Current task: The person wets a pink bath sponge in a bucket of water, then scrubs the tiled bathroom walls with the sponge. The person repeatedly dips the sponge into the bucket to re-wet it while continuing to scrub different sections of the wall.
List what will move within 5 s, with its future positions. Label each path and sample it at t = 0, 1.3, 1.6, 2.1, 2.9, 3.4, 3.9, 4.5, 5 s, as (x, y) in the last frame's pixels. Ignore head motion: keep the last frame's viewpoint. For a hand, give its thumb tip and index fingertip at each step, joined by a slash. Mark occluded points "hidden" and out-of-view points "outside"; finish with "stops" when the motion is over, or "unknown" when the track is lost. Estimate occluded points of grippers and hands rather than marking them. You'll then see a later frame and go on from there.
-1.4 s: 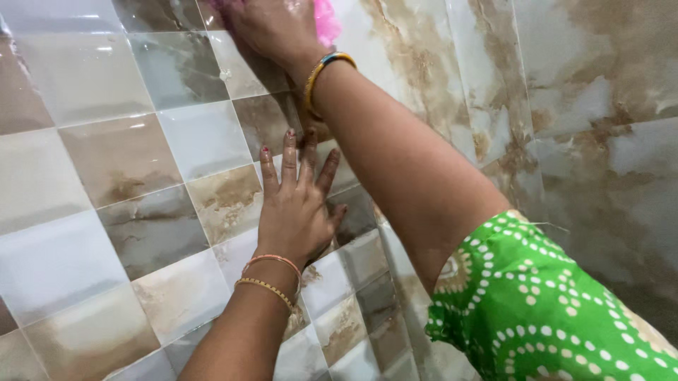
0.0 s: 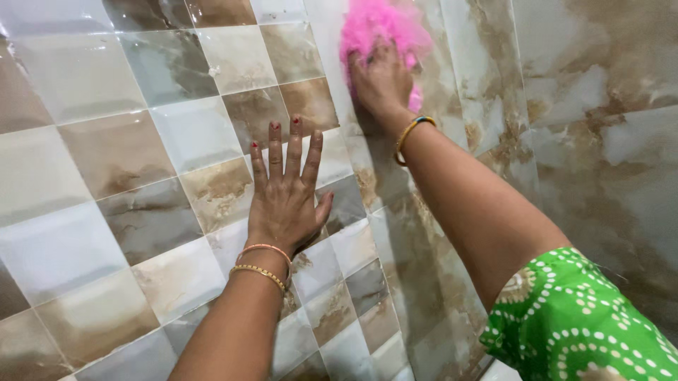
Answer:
pink mesh bath sponge: (385, 42) hidden outside outside (171, 10) (60, 113) outside (309, 215) (51, 328)
left hand: (330, 193)/(314, 129) outside outside outside outside outside outside outside outside

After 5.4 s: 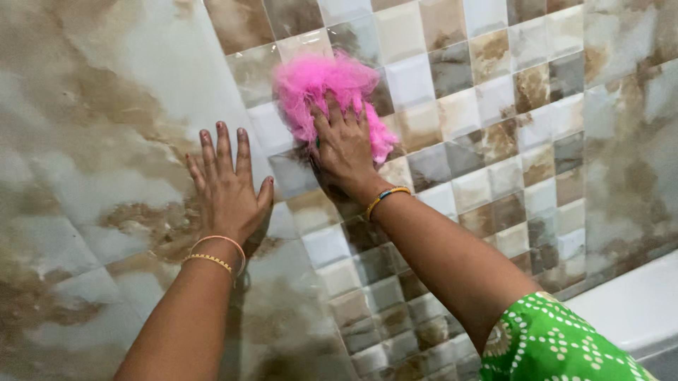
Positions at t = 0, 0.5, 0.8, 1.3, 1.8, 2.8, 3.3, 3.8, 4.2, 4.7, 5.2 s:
pink mesh bath sponge: (331, 97) (130, 90) (65, 115) (303, 15) outside outside outside outside outside outside outside
left hand: (272, 180)/(240, 127) (162, 214)/(73, 160) (158, 222)/(55, 173) (158, 224)/(56, 146) (137, 215)/(18, 140) outside outside outside outside outside outside
right hand: (309, 145)/(311, 101) (111, 147)/(100, 92) (77, 157)/(37, 119) (264, 0)/(282, 4) (30, 28)/outside outside unknown

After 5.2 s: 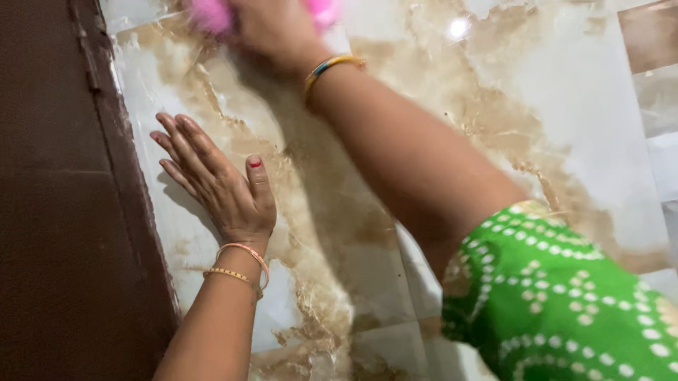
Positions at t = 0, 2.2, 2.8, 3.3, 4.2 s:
pink mesh bath sponge: (260, 11) (391, 265) (393, 356) (347, 215) (462, 329)
left hand: (253, 154)/(179, 119) outside/(347, 349) outside/(357, 376) outside/(357, 349) outside/(498, 361)
right hand: (227, 36)/(232, 4) (402, 318)/(372, 281) outside (362, 225)/(358, 212) outside/(462, 350)

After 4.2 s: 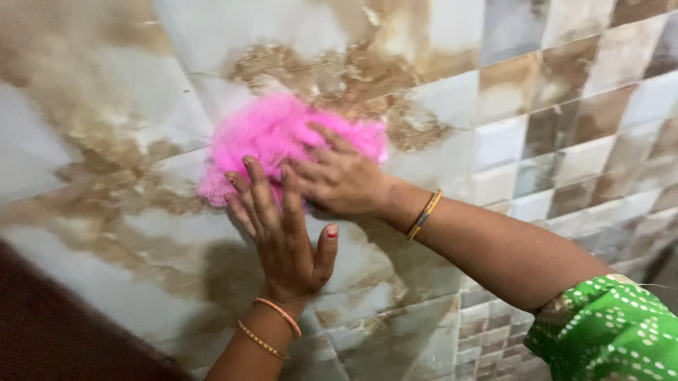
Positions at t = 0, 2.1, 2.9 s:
pink mesh bath sponge: (286, 146) hidden (506, 218)
left hand: (334, 224)/(285, 167) (481, 190)/(465, 143) (509, 203)/(493, 142)

